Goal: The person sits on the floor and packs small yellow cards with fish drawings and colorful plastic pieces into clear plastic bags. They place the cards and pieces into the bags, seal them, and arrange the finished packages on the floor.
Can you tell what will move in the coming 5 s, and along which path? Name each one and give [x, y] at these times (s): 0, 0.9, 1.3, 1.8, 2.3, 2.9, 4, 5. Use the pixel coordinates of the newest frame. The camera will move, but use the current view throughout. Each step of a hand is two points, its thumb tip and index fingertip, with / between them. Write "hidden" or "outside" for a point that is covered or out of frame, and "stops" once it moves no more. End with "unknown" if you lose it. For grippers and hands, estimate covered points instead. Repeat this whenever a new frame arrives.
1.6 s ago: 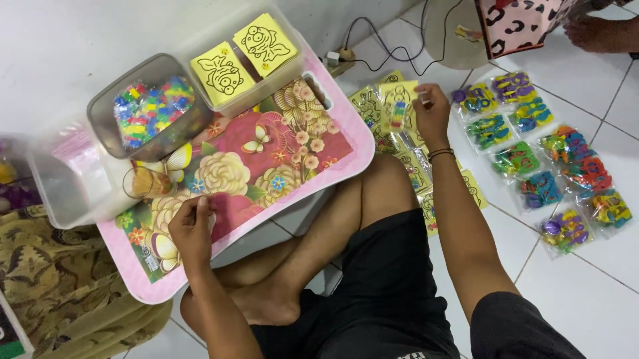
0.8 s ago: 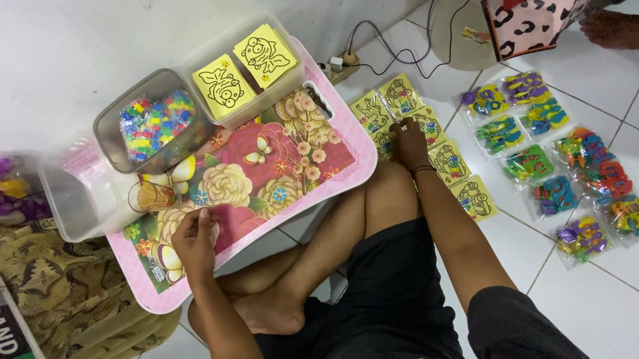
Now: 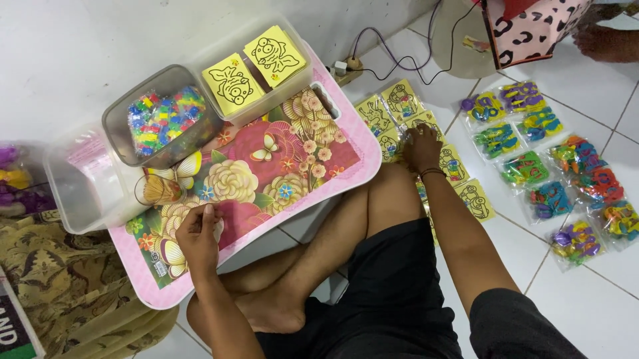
sealed packet with yellow card and colorful pieces: [423, 132] hidden hidden [413, 141] stops
clear plastic bag: hidden hidden hidden [120, 167] [98, 173] [156, 139] [228, 196] [228, 194]
left hand: [210, 206]/[218, 209] [211, 203]/[220, 207] [206, 215]/[214, 215] [218, 212]/[222, 213] [217, 209]/[222, 210] [195, 208]/[203, 197] [224, 209]/[225, 208] [230, 206]/[226, 208]
right hand: [407, 143]/[408, 134] [391, 73]/[396, 54] [126, 98]/[87, 80] [145, 175]/[143, 173] [116, 184]/[115, 179] [171, 146]/[158, 145] [236, 179]/[224, 137] [241, 180]/[227, 148]

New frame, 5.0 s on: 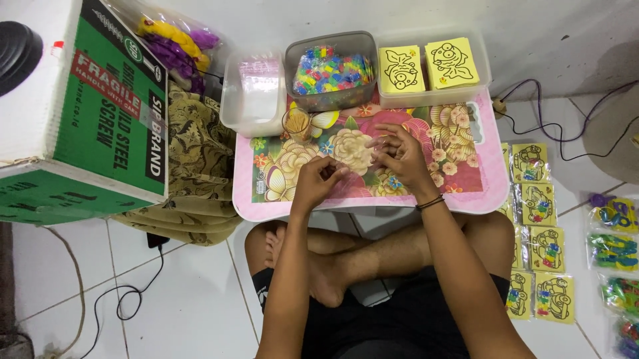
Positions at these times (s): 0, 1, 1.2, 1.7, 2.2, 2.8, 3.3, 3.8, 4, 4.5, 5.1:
clear plastic bag: [353, 162] [362, 158] [358, 159] [352, 166] [353, 163] [355, 163] [350, 173] [348, 180] [349, 177] stops
yellow fish card: [452, 63] [452, 63] [452, 63] [452, 63] [452, 63] [454, 71] [417, 100] [404, 120] [398, 125] [388, 135] [375, 150]
right hand: [371, 156]/[377, 125] [382, 141]/[387, 122] [382, 141]/[387, 122] [424, 112]/[429, 100] [458, 93]/[444, 76] [461, 61]/[452, 61] [437, 122]/[434, 104] [417, 129]/[435, 106] [410, 132]/[434, 104] [402, 139]/[415, 110] [396, 138]/[394, 125]

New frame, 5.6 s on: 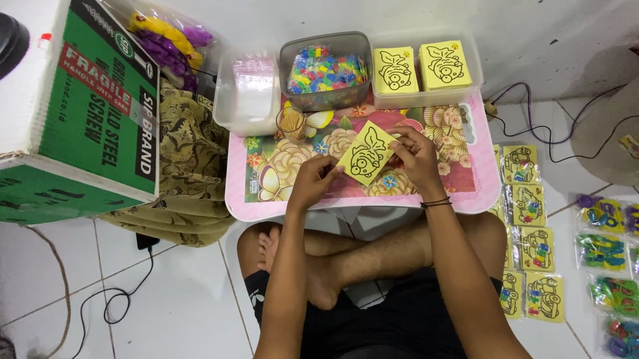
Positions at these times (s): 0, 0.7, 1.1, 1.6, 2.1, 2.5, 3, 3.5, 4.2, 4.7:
clear plastic bag: [344, 177] [348, 176] [348, 176] [353, 165] [357, 156] [354, 161] [355, 162] [359, 162] [366, 149] [366, 145]
yellow fish card: [367, 154] [362, 163] [356, 172] [363, 151] [361, 146] [355, 157] [355, 161] [355, 166] [356, 148] [356, 144]
left hand: [344, 170]/[340, 174] [343, 170]/[340, 174] [344, 171]/[339, 175] [318, 150]/[334, 144] [337, 162]/[336, 165] [335, 161]/[334, 168] [339, 163]/[337, 169] [339, 165]/[335, 158] [340, 163]/[335, 172] [341, 164]/[334, 169]
right hand: [394, 140]/[388, 130] [379, 157]/[379, 142] [376, 167]/[374, 152] [390, 144]/[392, 132] [392, 144]/[395, 134] [384, 152]/[383, 149] [377, 161]/[377, 141] [379, 166]/[378, 145] [384, 150]/[389, 142] [384, 148]/[389, 143]

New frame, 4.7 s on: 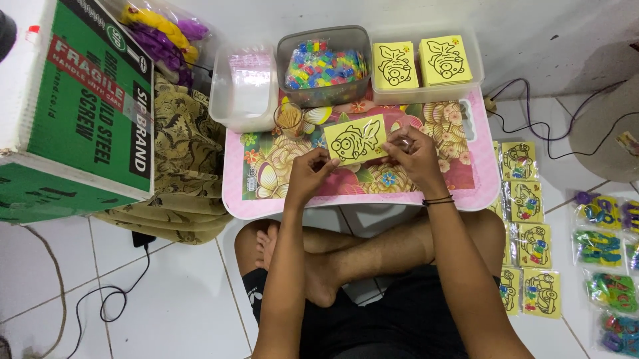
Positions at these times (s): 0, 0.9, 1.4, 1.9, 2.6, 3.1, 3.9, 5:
left hand: [340, 161]/[333, 165] [329, 149]/[332, 148] [330, 151]/[333, 149] [332, 151]/[333, 150] [334, 152]/[334, 151] [336, 156]/[334, 153] [331, 151]/[330, 149] [329, 151]/[333, 152]
right hand: [384, 144]/[389, 139] [381, 155]/[383, 148] [382, 148]/[381, 133] [385, 147]/[384, 126] [382, 152]/[384, 154] [379, 146]/[387, 156] [391, 135]/[385, 144] [386, 146]/[382, 125]

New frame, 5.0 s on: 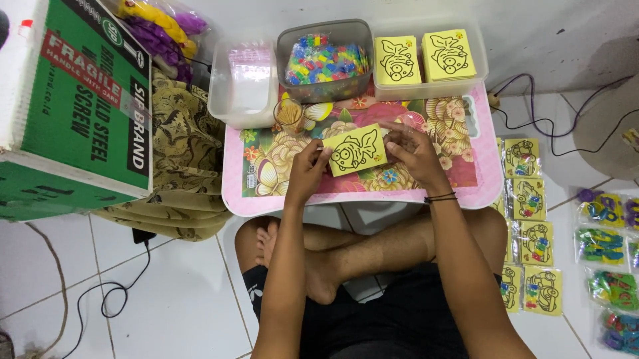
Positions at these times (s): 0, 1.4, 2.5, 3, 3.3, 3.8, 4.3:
clear plastic bag: [365, 147] [349, 120] [356, 138] stops
yellow fish card: [354, 150] [340, 128] [351, 139] stops
thin wooden stick: hidden hidden hidden hidden [304, 107] [295, 102] [328, 93]
left hand: [331, 149]/[335, 150] [323, 146]/[321, 138] stops
right hand: [388, 144]/[384, 123] [382, 100]/[385, 102] [308, 108]/[311, 113] [319, 116]/[323, 111] [315, 110]/[320, 110] [312, 100]/[307, 105] [343, 85]/[337, 81]

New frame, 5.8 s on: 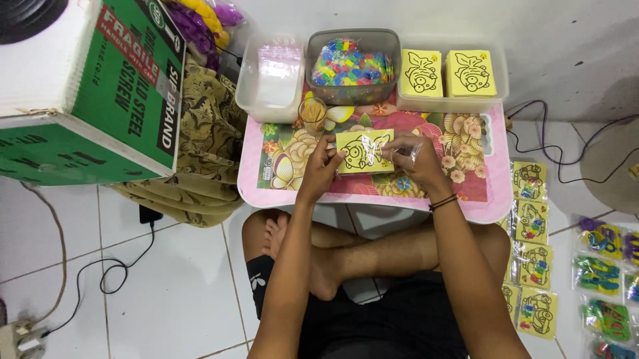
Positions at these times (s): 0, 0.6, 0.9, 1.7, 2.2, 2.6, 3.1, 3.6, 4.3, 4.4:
left hand: [339, 153]/[340, 142] [341, 153]/[343, 140] [342, 152]/[344, 141] [351, 164]/[345, 142] [349, 161]/[342, 141] [348, 162]/[342, 141] [348, 160]/[342, 140] stops
right hand: [381, 160]/[382, 150] [379, 166]/[379, 158] [379, 165]/[380, 159] [378, 169]/[379, 163] [378, 166]/[381, 158] [378, 166]/[380, 161] [377, 165]/[377, 158] [404, 141]/[381, 146] [408, 144]/[398, 151] [411, 140]/[400, 148]

